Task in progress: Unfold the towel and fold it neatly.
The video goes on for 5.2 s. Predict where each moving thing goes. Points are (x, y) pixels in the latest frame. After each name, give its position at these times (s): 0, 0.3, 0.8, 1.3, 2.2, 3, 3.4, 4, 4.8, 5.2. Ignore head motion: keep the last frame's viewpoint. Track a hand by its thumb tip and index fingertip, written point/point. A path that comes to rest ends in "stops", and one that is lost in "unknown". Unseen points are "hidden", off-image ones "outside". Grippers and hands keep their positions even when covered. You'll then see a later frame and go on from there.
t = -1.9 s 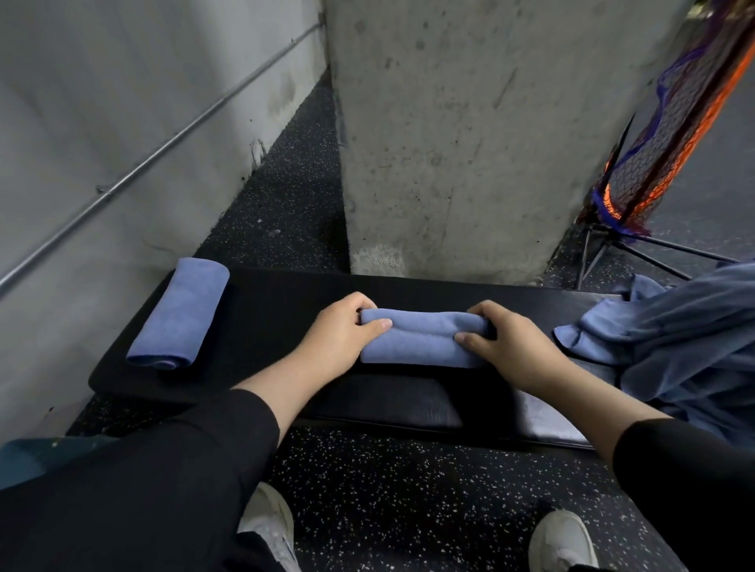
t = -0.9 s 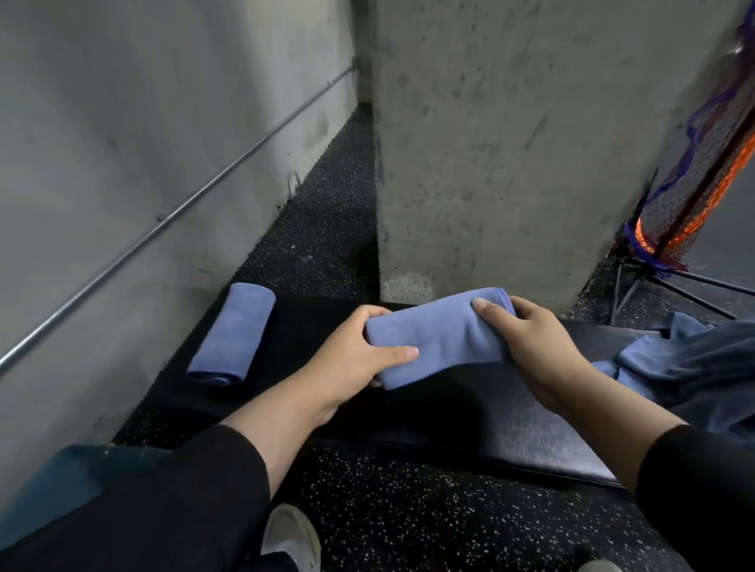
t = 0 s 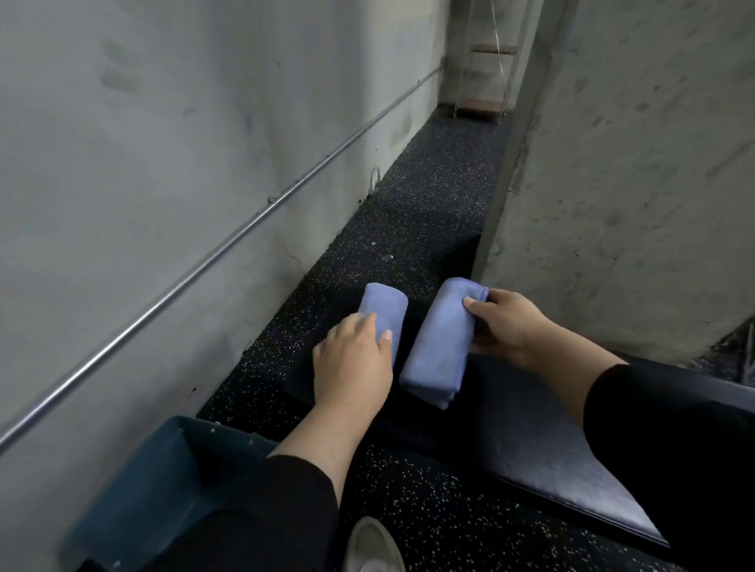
blue microfiber towel: (444, 340) (417, 352) stops
blue Yoga Fitness towel: hidden hidden hidden hidden hidden outside outside (659, 429) (685, 418) (721, 411)
left hand: (386, 331)/(371, 313) (363, 349)/(370, 320) (366, 344)/(365, 315) (381, 303)/(386, 280) outside outside outside (601, 371)/(594, 382) (668, 325)/(657, 349) (676, 301)/(671, 324)
right hand: (465, 301)/(458, 305) (432, 317)/(422, 316) (388, 353)/(399, 311) (428, 311)/(432, 281) outside outside outside (712, 404)/(725, 403) (702, 374)/(740, 383) outside

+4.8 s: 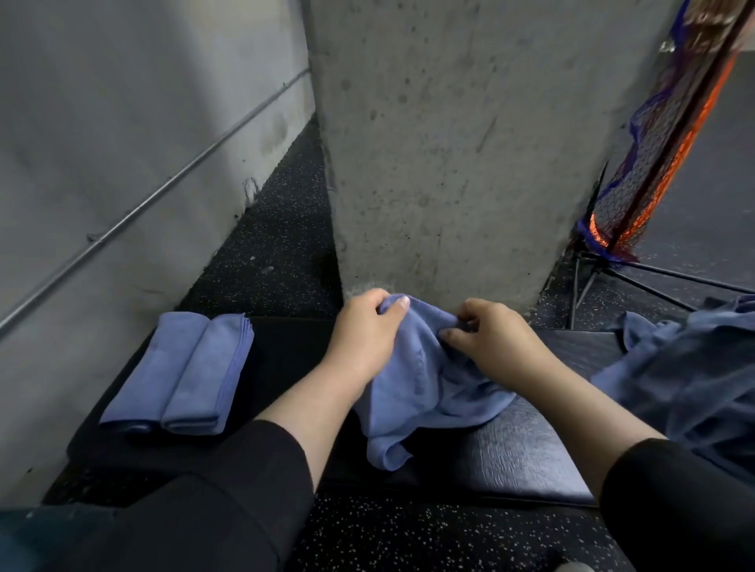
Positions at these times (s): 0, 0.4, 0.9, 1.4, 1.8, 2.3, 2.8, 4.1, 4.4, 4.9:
blue Yoga Fitness towel: (425, 377) (442, 365) (461, 361) (475, 347) (463, 343) (438, 358) (438, 381) (451, 362) (448, 347) (451, 359)
left hand: (403, 298)/(387, 323) (394, 278)/(397, 298) (462, 311)/(452, 320) (365, 305)/(358, 322) (336, 258)/(352, 275) (374, 275)/(382, 288) (373, 371)/(357, 375) (357, 292)/(375, 303) (360, 296)/(381, 306) (330, 309)/(342, 315)
right hand: (443, 333)/(465, 335) (479, 309)/(507, 314) (490, 279)/(508, 307) (589, 251)/(590, 278) (594, 261)/(583, 293) (509, 279)/(501, 299) (504, 378)/(525, 385) (528, 292)/(506, 311) (534, 295)/(511, 310) (531, 327)/(523, 351)

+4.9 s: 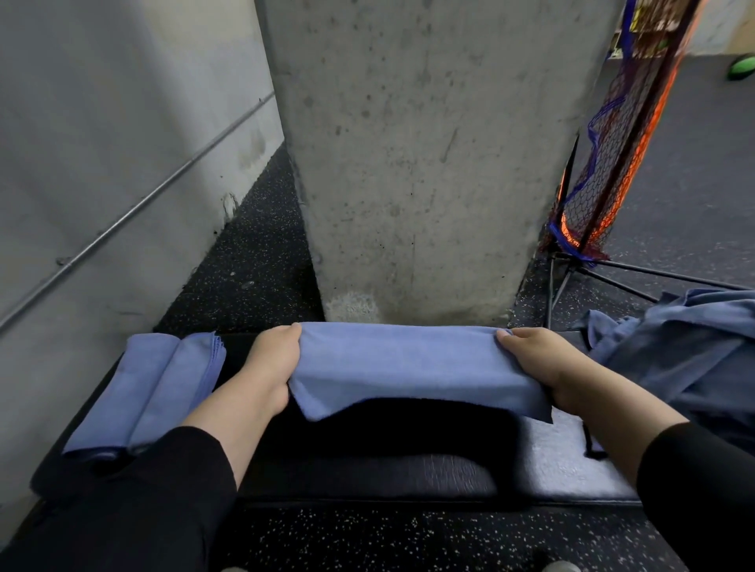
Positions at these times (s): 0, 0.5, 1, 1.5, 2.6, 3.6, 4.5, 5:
blue Yoga Fitness towel: (419, 366) (412, 383) (402, 406) (398, 413) (391, 382) (390, 407) (403, 440) (400, 413)
left hand: (298, 323)/(311, 328) (314, 352)/(330, 353) (325, 415)/(311, 374) (311, 496)/(317, 449) (293, 384)/(286, 406) (284, 350)/(280, 375) (298, 417)/(279, 437) (296, 331)/(300, 349)
right hand: (495, 330)/(489, 354) (484, 375)/(483, 391) (484, 413)/(501, 397) (497, 491)/(496, 468) (489, 408)/(483, 393) (487, 348)/(483, 365) (505, 424)/(517, 449) (482, 324)/(484, 337)

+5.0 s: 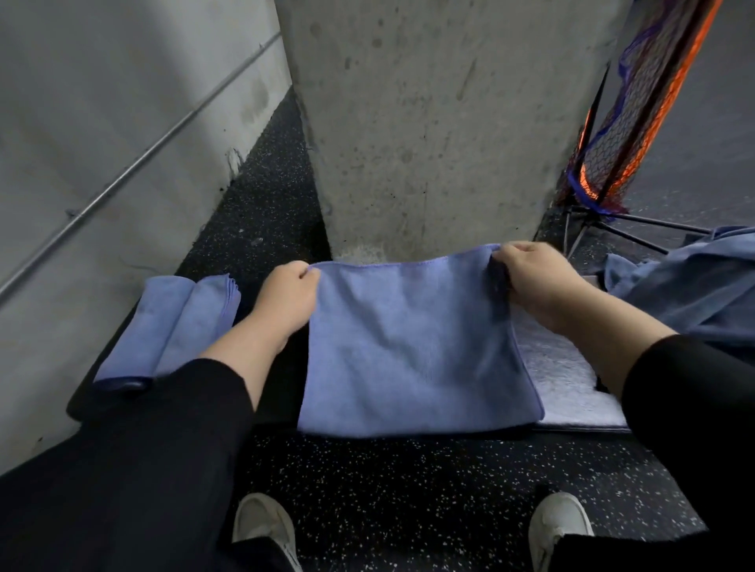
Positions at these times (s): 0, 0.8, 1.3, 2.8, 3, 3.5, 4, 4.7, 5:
blue Yoga Fitness towel: (413, 348) (416, 375) (415, 369) (413, 355) (410, 344) (421, 315) (439, 293) (415, 343) (415, 343)
left hand: (309, 270)/(314, 289) (316, 342)/(303, 360) (316, 284)/(312, 303) (326, 282)/(323, 280) (314, 259)/(304, 261) (267, 198)/(280, 200) (221, 153)/(247, 158) (344, 256)/(335, 231) (397, 324)/(392, 292)
right hand: (498, 261)/(499, 271) (503, 357)/(517, 370) (503, 282)/(507, 297) (490, 301)/(505, 296) (495, 269)/(514, 275) (569, 230)/(568, 218) (652, 131)/(676, 151) (484, 247)/(505, 226) (434, 337)/(450, 302)

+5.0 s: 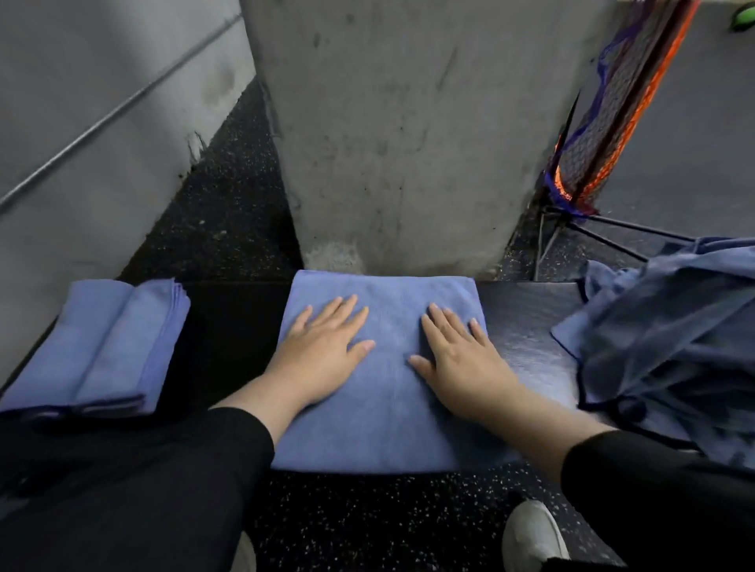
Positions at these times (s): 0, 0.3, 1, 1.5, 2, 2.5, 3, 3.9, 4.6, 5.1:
blue Yoga Fitness towel: (389, 372) (389, 372) (389, 372) (389, 372) (389, 372) (383, 360) (386, 350) (379, 368) (376, 368) (372, 366)
left hand: (369, 337)/(364, 301) (362, 316)/(354, 284) (419, 355)/(409, 314) (420, 356)/(411, 314) (378, 411)/(377, 355) (397, 420)/(397, 378) (282, 396)/(291, 403) (262, 332)/(260, 348) (357, 371)/(352, 324) (326, 353)/(324, 319)
right hand: (409, 352)/(427, 312) (417, 326)/(422, 290) (475, 339)/(490, 346) (498, 392)/(497, 382) (474, 446)/(450, 407) (470, 393)/(476, 397) (500, 405)/(484, 391) (466, 317)/(483, 338) (376, 372)/(386, 326) (407, 357)/(415, 320)

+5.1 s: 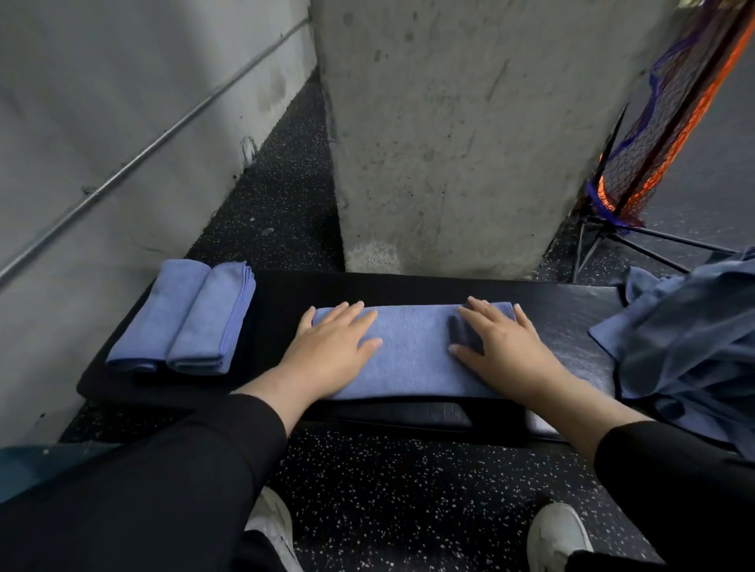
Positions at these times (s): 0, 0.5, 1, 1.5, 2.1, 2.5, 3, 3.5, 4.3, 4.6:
blue Yoga Fitness towel: (415, 350) (412, 346) (410, 340) (408, 340) (414, 321) (416, 360) (420, 349) (420, 354) (425, 347) (428, 348)
left hand: (375, 335)/(373, 306) (343, 331)/(355, 307) (369, 385)/(378, 357) (374, 404)/(375, 393) (379, 348)/(381, 360) (371, 337)/(367, 349) (373, 295)/(368, 286) (404, 353)/(403, 312) (393, 372)/(399, 360) (396, 339)/(379, 352)
right hand: (450, 344)/(457, 312) (427, 342)/(451, 341) (424, 325)/(418, 312) (447, 414)/(437, 389) (457, 365)/(455, 367) (452, 341)/(463, 357) (454, 322)/(479, 332) (439, 359)/(435, 315) (457, 372)/(464, 365) (458, 349)/(466, 330)

